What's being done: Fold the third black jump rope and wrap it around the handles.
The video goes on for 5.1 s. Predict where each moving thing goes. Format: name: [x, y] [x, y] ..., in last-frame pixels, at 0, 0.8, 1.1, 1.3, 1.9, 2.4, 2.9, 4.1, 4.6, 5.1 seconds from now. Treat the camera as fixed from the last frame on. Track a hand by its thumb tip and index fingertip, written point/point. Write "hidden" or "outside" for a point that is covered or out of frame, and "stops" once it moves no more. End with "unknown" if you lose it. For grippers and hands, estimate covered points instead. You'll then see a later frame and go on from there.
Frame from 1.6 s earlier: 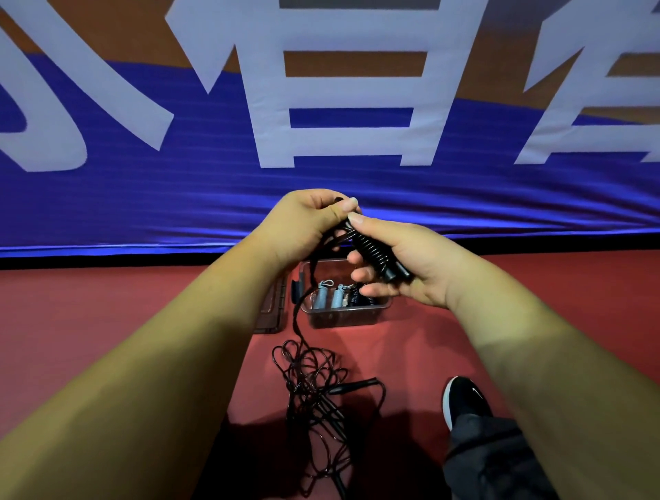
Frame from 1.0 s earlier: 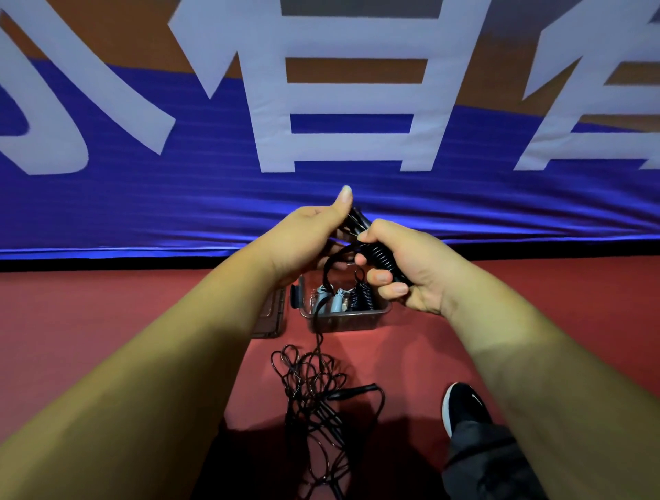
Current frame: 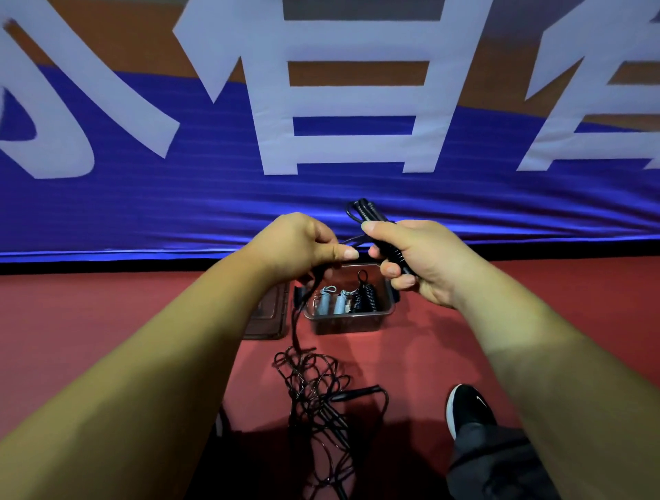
black jump rope: [384, 242] [382, 240] [371, 292] [365, 302] [379, 249] [386, 238] [401, 236] [392, 234] [399, 229] [401, 241]
left hand: [358, 253]/[337, 266] [345, 263]/[343, 261] [342, 271]/[349, 265] [353, 258]/[357, 250] [359, 267]/[347, 255] [357, 298]/[355, 288] [379, 234]/[381, 235] [330, 242]/[349, 234] [357, 189]/[351, 232] [351, 246]/[341, 248]
right hand: [364, 227]/[376, 239] [364, 230]/[367, 245] [352, 291]/[360, 316] [348, 309]/[351, 312] [369, 261]/[391, 256] [381, 248]/[402, 246] [395, 249]/[403, 251] [386, 241]/[396, 248] [385, 230]/[394, 243] [388, 222]/[389, 237]

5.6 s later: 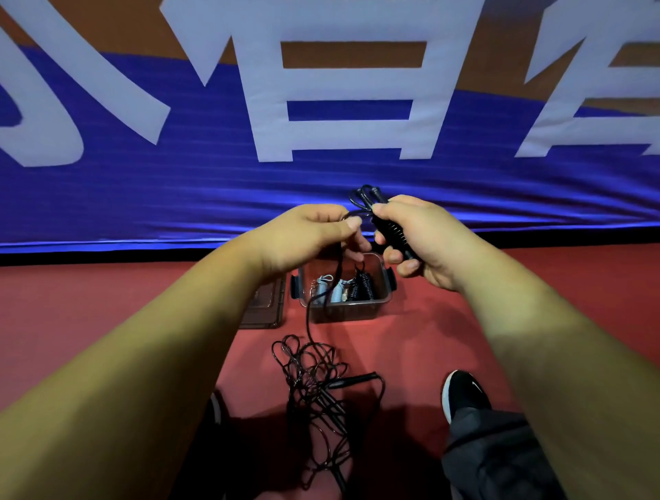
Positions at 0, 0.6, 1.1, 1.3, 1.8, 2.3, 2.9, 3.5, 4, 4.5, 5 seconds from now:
black jump rope: [390, 229] [395, 225] [369, 263] [358, 290] [373, 232] [381, 248] [375, 236] [391, 224] [375, 245] [359, 291] [365, 295]
left hand: [355, 225]/[355, 244] [347, 244]/[356, 253] [329, 252]/[344, 254] [338, 253]/[352, 244] [343, 257]/[349, 236] [354, 261]/[339, 250] [342, 200]/[352, 222] [334, 207]/[354, 205] [338, 256]/[345, 261] [338, 253]/[345, 246] [344, 249]/[352, 244]
right hand: [375, 210]/[378, 219] [381, 203]/[383, 219] [340, 242]/[344, 270] [331, 275]/[348, 300] [367, 238]/[374, 245] [355, 216]/[357, 245] [366, 204]/[363, 229] [379, 182]/[368, 205] [351, 222]/[354, 245] [326, 279]/[332, 293] [331, 286]/[340, 290]

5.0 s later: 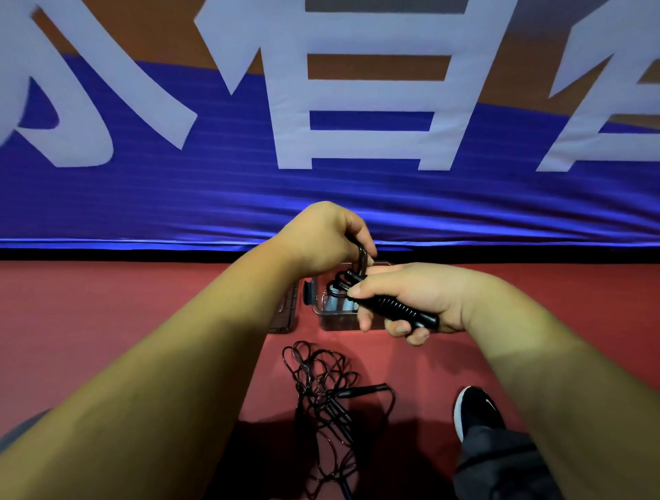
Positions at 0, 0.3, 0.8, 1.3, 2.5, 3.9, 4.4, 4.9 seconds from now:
black jump rope: [384, 305] [387, 307] [383, 256] [396, 255] [376, 273] [379, 254] [389, 250] [397, 242]
left hand: [364, 258]/[372, 254] [352, 256]/[369, 256] [348, 267]/[353, 258] [376, 252]/[351, 240] [345, 282]/[346, 282] [365, 258]/[348, 250] [367, 236]/[371, 247] [371, 227]/[371, 233]
right hand: [350, 295]/[359, 299] [355, 296]/[364, 302] [378, 267]/[388, 279] [394, 217]/[381, 250] [350, 240]/[349, 271] [379, 226]/[379, 251] [383, 217]/[377, 233] [389, 200]/[378, 222]

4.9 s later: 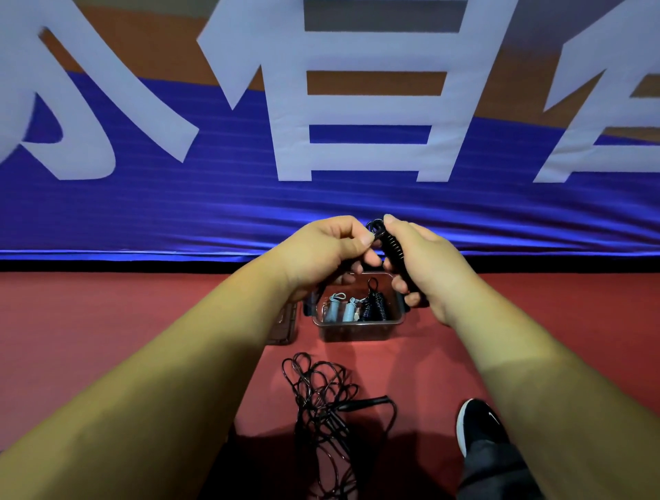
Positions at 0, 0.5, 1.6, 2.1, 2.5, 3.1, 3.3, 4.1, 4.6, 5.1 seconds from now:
black jump rope: [395, 256] [391, 259] [391, 260] [389, 273] [386, 315] [403, 278] [421, 259] [405, 256] [391, 308] [395, 305]
left hand: [369, 241]/[370, 247] [363, 252]/[366, 258] [342, 269]/[357, 263] [367, 286]/[357, 298] [357, 274]/[379, 268] [345, 288]/[362, 282] [347, 234]/[366, 258] [347, 283]/[348, 301] [342, 278]/[358, 283] [361, 262]/[378, 257]
right hand: [387, 214]/[376, 235] [383, 218]/[371, 247] [372, 213]/[365, 246] [365, 230]/[364, 272] [343, 279]/[347, 329] [372, 239]/[366, 282] [399, 213]/[390, 248] [384, 210]/[382, 241] [346, 277]/[356, 318] [356, 272]/[364, 286]

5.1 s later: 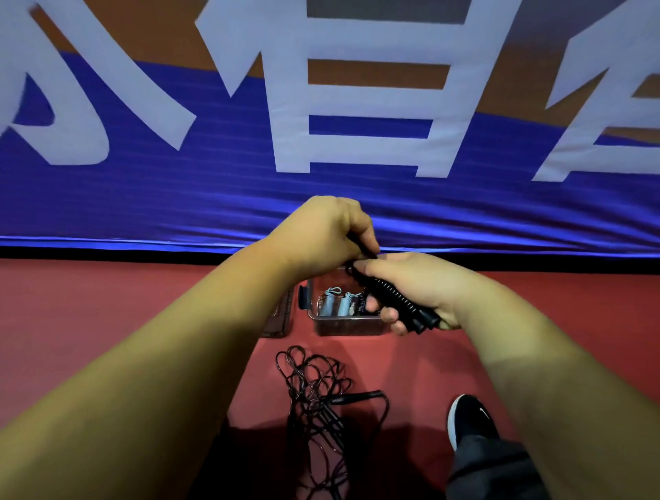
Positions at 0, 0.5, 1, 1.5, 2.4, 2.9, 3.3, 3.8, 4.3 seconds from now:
black jump rope: [392, 299] [396, 275] [400, 262] [402, 253] [392, 262] [389, 274] [385, 283] [381, 280] [377, 268]
left hand: [360, 255]/[377, 250] [353, 269]/[358, 235] [370, 222]/[364, 240] [357, 218]/[348, 242] [351, 253]/[335, 262] [342, 274]/[335, 263] [334, 260]/[342, 263] [318, 252]/[335, 230] [324, 214]/[345, 226]
right hand: [354, 264]/[361, 279] [374, 247]/[372, 259] [386, 208]/[376, 228] [386, 210]/[379, 218] [373, 216]/[366, 246] [356, 233]/[358, 266] [353, 252]/[349, 280] [353, 245]/[352, 280] [360, 228]/[357, 248]

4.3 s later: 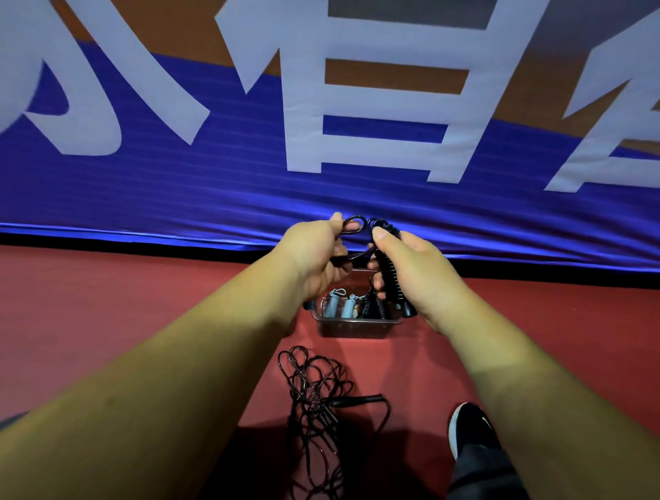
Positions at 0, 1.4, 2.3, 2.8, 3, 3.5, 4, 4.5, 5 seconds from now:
black jump rope: [390, 272] [402, 292] [391, 268] [387, 268] [388, 261] [395, 268] [389, 276] [391, 275] [385, 278]
left hand: [337, 215]/[358, 228] [391, 224]/[409, 224] [364, 233]/[359, 228] [366, 228]/[365, 225] [364, 224]/[370, 218] [365, 226]/[373, 222] [365, 230]/[374, 221] [374, 223]/[378, 223] [358, 233]/[364, 237]
right hand: [374, 231]/[370, 252] [372, 244]/[376, 258] [386, 218]/[377, 226] [385, 222]/[373, 227] [386, 213]/[375, 221] [393, 215]/[373, 243] [380, 220]/[363, 249] [387, 233]/[364, 233] [379, 231]/[362, 223]

